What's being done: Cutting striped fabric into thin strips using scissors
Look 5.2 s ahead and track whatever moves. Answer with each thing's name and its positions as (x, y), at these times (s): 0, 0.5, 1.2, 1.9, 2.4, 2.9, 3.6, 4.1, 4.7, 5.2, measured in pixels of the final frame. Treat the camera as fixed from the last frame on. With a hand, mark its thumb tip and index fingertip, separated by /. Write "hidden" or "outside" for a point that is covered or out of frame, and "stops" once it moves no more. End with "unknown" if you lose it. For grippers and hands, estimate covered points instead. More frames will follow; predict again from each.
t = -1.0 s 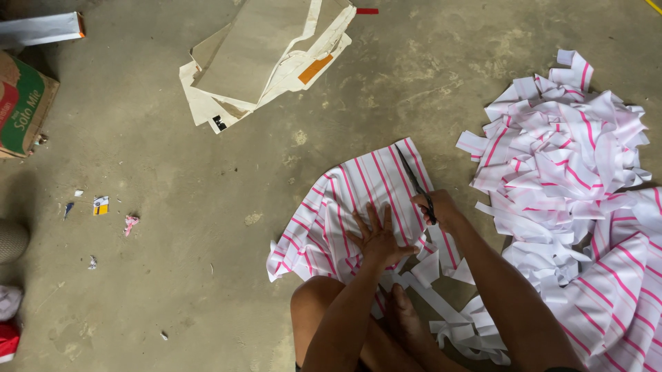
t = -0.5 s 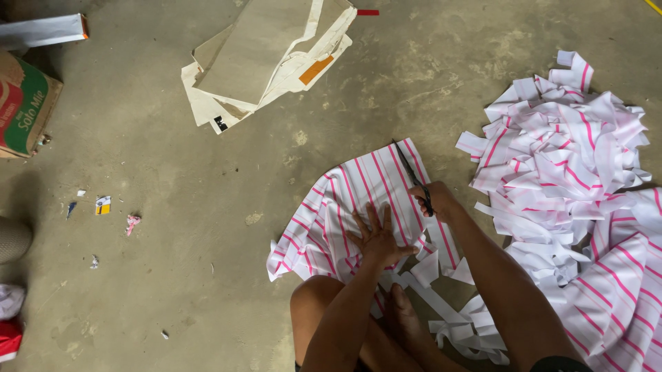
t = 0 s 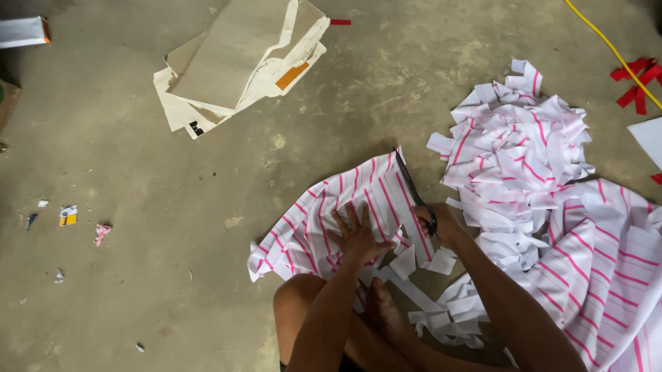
black scissors: (416, 194) (408, 176) (449, 234) stops
small pink-striped white fabric piece: (343, 220) (344, 216) (343, 216) (339, 217) (331, 225) (334, 212) (333, 207) (335, 208) (340, 209) (341, 208)
left hand: (394, 247)/(364, 206) (395, 246)/(364, 205) (394, 245)/(364, 206) (419, 190)/(419, 190) (351, 172)/(347, 158) (333, 151)/(321, 139) (392, 272)/(400, 262) (408, 262)/(409, 258) (370, 170)/(346, 135) (365, 167)/(361, 139)
right hand: (411, 208)/(419, 218) (402, 191)/(412, 202) (452, 258)/(455, 269) (443, 258)/(450, 270) (453, 255)/(449, 271) (451, 257)/(447, 269) (453, 254)/(446, 259) (451, 258)/(445, 262) (445, 260)/(449, 270) (446, 262)/(449, 272)

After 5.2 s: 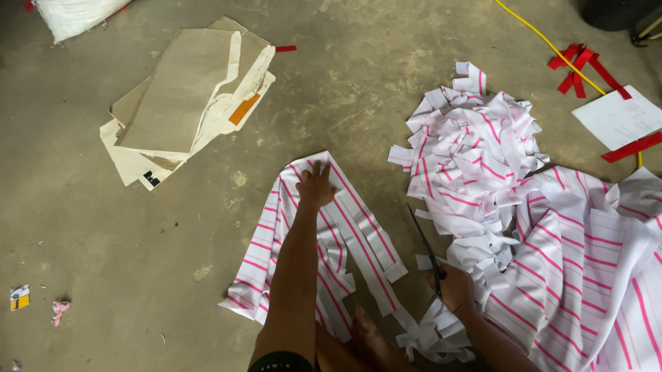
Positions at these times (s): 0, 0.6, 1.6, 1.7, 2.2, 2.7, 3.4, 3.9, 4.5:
black scissors: (427, 246) (427, 249) (429, 246) (428, 249) (428, 249) (423, 257) (384, 267) (380, 257) (367, 244)
left hand: (337, 191)/(328, 164) (374, 234)/(374, 223) (386, 301)/(392, 289) (389, 306)/(402, 283) (381, 296)/(394, 285) (368, 264)/(365, 252) (368, 254)/(338, 217) stops
right hand: (432, 277)/(436, 286) (428, 276)/(433, 281) (438, 267)/(435, 277) (438, 266)/(433, 276) (439, 267)/(435, 279) (418, 281)/(429, 292) (384, 288)/(395, 298) (372, 276)/(383, 282) (361, 261)/(372, 270)

